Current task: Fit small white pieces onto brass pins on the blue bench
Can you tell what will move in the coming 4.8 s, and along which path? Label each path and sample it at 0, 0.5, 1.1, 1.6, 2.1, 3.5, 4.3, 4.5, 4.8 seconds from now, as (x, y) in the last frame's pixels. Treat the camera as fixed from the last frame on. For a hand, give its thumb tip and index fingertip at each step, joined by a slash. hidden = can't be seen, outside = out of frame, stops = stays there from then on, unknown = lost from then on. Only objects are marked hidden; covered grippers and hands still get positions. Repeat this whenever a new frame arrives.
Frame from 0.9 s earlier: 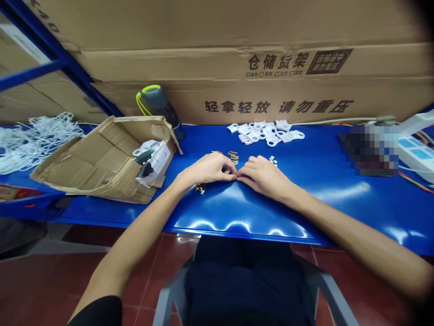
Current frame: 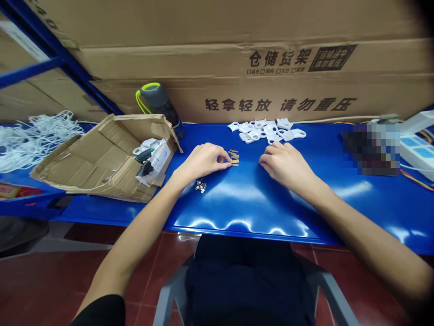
brass pin: hidden hidden hidden hidden hidden hidden (241, 180) (239, 179) (233, 174)
left hand: (231, 165)/(231, 164) (216, 171)/(207, 171) (216, 179)/(211, 179) (225, 180)/(221, 180) (240, 180)/(237, 180) (238, 175)/(237, 177) (241, 181)/(238, 182) (237, 182)/(237, 184) (231, 176)/(229, 177)
right hand: (265, 161)/(263, 166) (238, 183)/(233, 181) (236, 184)/(228, 182) (235, 184)/(226, 182) (238, 181)/(238, 183) (238, 177)/(241, 178) (243, 182)/(241, 181) (245, 183)/(241, 183) (253, 176)/(252, 179)

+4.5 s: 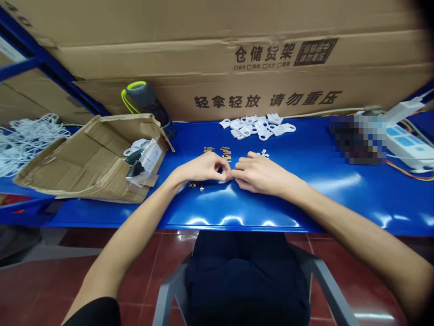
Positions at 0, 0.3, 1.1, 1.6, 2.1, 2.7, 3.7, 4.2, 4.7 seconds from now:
brass pin: (231, 176) (225, 171) (207, 155) hidden hidden hidden hidden hidden hidden
brass pin: hidden hidden hidden hidden (227, 171) (219, 168) (204, 156) hidden hidden
left hand: (229, 179)/(229, 180) (223, 172)/(221, 173) (206, 155)/(202, 154) (216, 155)/(211, 159) (229, 173)/(226, 173) (216, 171)/(215, 172) (196, 187)/(194, 184) (229, 182)/(227, 181) (230, 177)/(229, 177)
right hand: (237, 179)/(233, 180) (244, 172)/(244, 175) (233, 181)/(223, 179) (224, 190)/(213, 188) (229, 172)/(225, 173) (241, 168)/(240, 173) (238, 170)/(237, 174) (231, 178)/(231, 177) (233, 176)/(234, 177)

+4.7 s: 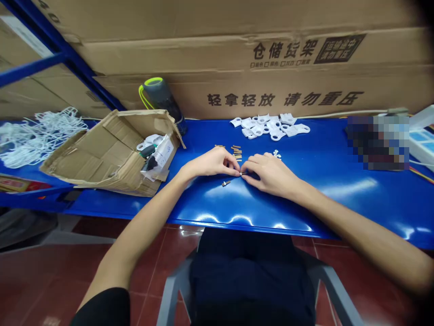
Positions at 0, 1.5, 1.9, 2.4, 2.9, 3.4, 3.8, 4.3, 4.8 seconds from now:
brass pin: (241, 174) (218, 162) (217, 161) (217, 161) (217, 161) (217, 161) (217, 161) hidden hidden
brass pin: (227, 183) (227, 183) (227, 183) (230, 181) (235, 174) (235, 175) (216, 168) (217, 161) hidden
left hand: (241, 176)/(239, 176) (216, 165)/(215, 166) (218, 161)/(213, 161) (230, 185)/(225, 183) (237, 176)/(233, 177) (232, 175)/(231, 178) (214, 171)/(211, 172) (213, 163)/(210, 164) (221, 162)/(216, 159)
right hand: (243, 175)/(244, 175) (269, 160)/(267, 161) (247, 172)/(245, 171) (233, 181)/(233, 180) (238, 175)/(240, 176) (241, 176)/(241, 175) (260, 166)/(261, 167) (264, 162)/(265, 164) (254, 166)/(254, 167)

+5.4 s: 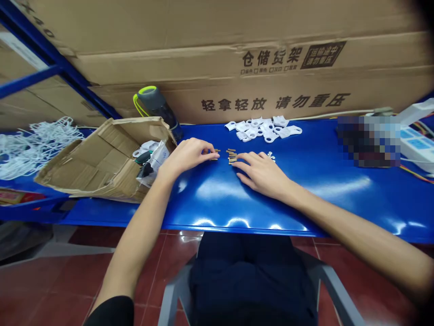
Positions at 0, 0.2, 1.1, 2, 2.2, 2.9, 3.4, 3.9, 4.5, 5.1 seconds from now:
brass pin: hidden hidden hidden hidden hidden (223, 161) (233, 166) (253, 168) (253, 166) (252, 163)
bunch of brass pins: (232, 156) (229, 157) (222, 157) (223, 156) (223, 157) (214, 152) stops
bunch of small white plastic pieces: (271, 157) (271, 157) (271, 157) hidden hidden (273, 146) (277, 149) stops
left hand: (219, 156)/(214, 157) (218, 143)/(216, 147) (215, 139)/(215, 141) (229, 148)/(228, 149) (228, 148)/(227, 151) (220, 163)/(218, 161) (229, 170)/(232, 168) (251, 169)/(252, 168) (251, 167)/(249, 167) (253, 164)/(251, 162)
right hand: (239, 173)/(233, 164) (230, 184)/(226, 157) (212, 174)/(223, 149) (251, 164)/(242, 155) (261, 159)/(252, 156) (275, 150)/(268, 147) (270, 153)/(263, 151) (266, 154)/(265, 156) (263, 160)/(261, 159) (257, 165)/(254, 167)

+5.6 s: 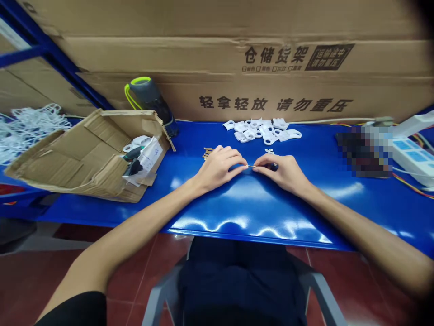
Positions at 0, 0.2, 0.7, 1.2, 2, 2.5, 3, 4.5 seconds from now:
left hand: (247, 168)/(244, 167) (247, 166)/(244, 165) (252, 165)/(249, 165) (251, 166)/(249, 165) (252, 164)/(249, 163) (252, 168)/(250, 166) (252, 169)/(250, 167) (225, 165)/(224, 167)
right hand: (252, 169)/(253, 169) (251, 169)/(253, 169) (255, 163)/(254, 165) (255, 165)/(254, 165) (257, 166)/(254, 164) (256, 168)/(249, 165) (256, 167)/(255, 169) (270, 154)/(266, 153)

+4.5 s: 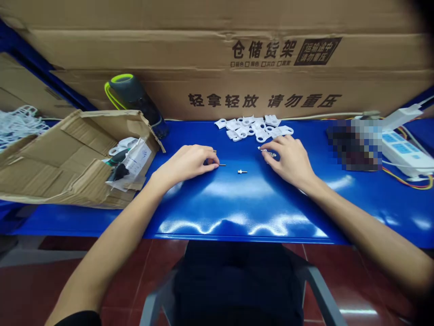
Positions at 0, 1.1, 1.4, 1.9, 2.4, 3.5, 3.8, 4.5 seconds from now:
brass pin: (222, 165) (242, 163) (242, 162) (243, 162) (239, 158) (243, 163) stops
left hand: (218, 164)/(217, 167) (237, 165)/(237, 166) (237, 164)/(237, 165) (239, 164)/(238, 165) (234, 160)/(233, 160) (240, 166)/(239, 166) stops
right hand: (264, 152)/(260, 151) (252, 163)/(251, 164) (253, 164)/(252, 164) (247, 164)/(245, 166) (245, 169)/(237, 168) (244, 167)/(248, 165) (244, 168)/(247, 167) (245, 169)/(245, 169)

